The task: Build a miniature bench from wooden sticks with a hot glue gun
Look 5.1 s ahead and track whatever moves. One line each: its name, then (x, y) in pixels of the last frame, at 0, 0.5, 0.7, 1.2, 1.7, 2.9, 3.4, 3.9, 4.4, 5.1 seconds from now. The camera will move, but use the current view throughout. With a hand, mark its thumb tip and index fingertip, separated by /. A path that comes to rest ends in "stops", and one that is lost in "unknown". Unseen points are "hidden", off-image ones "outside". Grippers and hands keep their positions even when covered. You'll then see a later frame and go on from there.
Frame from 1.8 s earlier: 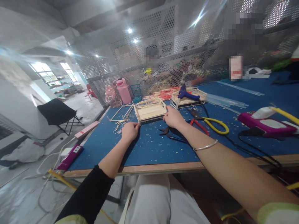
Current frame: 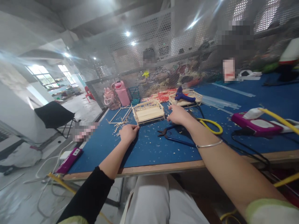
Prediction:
red-handled scissors: (193, 124) (193, 124) (193, 124) (193, 124) hidden (176, 151) (174, 152) (197, 133) (197, 125) (197, 125)
short wooden stick piece: hidden (166, 116) (159, 119) (148, 136) (150, 139) (151, 146) (152, 146) (152, 138) (152, 140) (140, 126)
left hand: (138, 127)/(138, 128) (135, 126)/(133, 129) (136, 124)/(135, 121) (146, 133)/(148, 136) (150, 140)/(155, 139) (152, 143)/(156, 150) (151, 145)/(156, 151) (152, 140)/(155, 138) (152, 142)/(154, 140) (139, 126)/(137, 124)
right hand: (168, 120)/(166, 113) (167, 118)/(164, 116) (158, 117)/(158, 118) (164, 129)/(164, 131) unknown

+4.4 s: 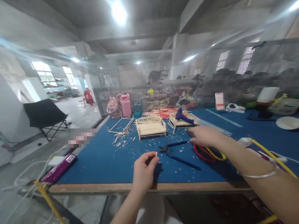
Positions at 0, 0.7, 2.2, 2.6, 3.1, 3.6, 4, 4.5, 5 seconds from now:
miniature wooden stick bench: (151, 128) (151, 128) (151, 128) (151, 128) (152, 127) (154, 126) (155, 125) (154, 126) (152, 121)
dark blue-handled cutting pliers: (173, 151) (173, 151) (171, 150) (168, 146) (191, 137) (188, 141) stops
short wooden stick piece: (156, 154) (144, 138) (145, 137) hidden hidden hidden hidden hidden (146, 130)
left hand: (157, 156)/(158, 154) (141, 138)/(140, 135) (143, 141)/(145, 138) (142, 140)/(144, 138) (142, 140)/(141, 134) (142, 139)/(142, 137) (143, 139)/(141, 135) (144, 139)/(142, 131) (148, 133)/(141, 125)
right hand: (187, 142)/(186, 140) (142, 135)/(144, 137) (176, 159)/(181, 162) (170, 155)/(172, 142) (161, 137)/(164, 138) (146, 139)/(143, 139) (144, 138)/(143, 136) (151, 142)/(150, 139) (154, 130)/(151, 132)

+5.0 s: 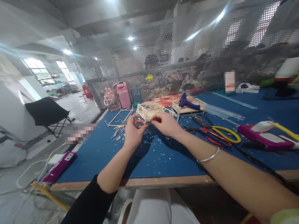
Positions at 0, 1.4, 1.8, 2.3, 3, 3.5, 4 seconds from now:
short wooden stick piece: (146, 123) (153, 126) (153, 128) (152, 128) (153, 126) (150, 125) (154, 121)
left hand: (147, 126)/(140, 117) (155, 130)/(144, 113) (155, 131)/(144, 113) (154, 132)/(146, 115) (154, 129)/(151, 126) (153, 128)/(149, 127) (152, 126)/(153, 121)
right hand: (154, 122)/(151, 124) (152, 125)/(153, 128) (151, 126)/(153, 129) (150, 127)/(154, 131) (150, 124)/(154, 128) (148, 124)/(152, 128) (152, 120)/(156, 125)

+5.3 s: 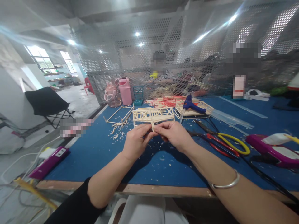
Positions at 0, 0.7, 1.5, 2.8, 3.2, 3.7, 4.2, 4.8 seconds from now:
miniature wooden stick bench: (153, 116) (148, 116) (146, 119) (148, 119) (145, 119) (144, 119) (154, 116) (155, 115)
short wooden stick piece: (153, 128) (152, 127) (153, 132) (149, 134) (148, 134) (148, 134) (149, 132) (151, 130)
left hand: (156, 132)/(155, 128) (154, 131)/(153, 128) (151, 137)/(152, 136) (143, 129)/(148, 122) (142, 137)/(146, 133) (146, 137)/(149, 135) (147, 135)/(149, 135) (152, 133)/(153, 132)
right hand: (152, 127)/(154, 134) (152, 128)/(151, 132) (153, 134)/(153, 138) (149, 137)/(149, 138) (148, 136)/(148, 136) (150, 135)/(149, 138) (151, 133)/(148, 136) (152, 131)/(150, 133)

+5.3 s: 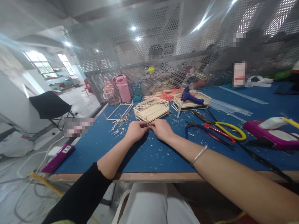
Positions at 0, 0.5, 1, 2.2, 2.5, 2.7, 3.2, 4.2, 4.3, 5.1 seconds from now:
short wooden stick piece: hidden hidden hidden (137, 127) (137, 127) (140, 129) (142, 129) (145, 127) stops
left hand: (147, 129)/(149, 128) (149, 125)/(148, 129) (146, 124)/(146, 128) (126, 127)/(127, 127) (136, 128)/(138, 129) (135, 128)/(137, 130) (138, 130)/(140, 132) (144, 127)/(143, 128) (144, 127)/(143, 128) (146, 127)/(146, 124)

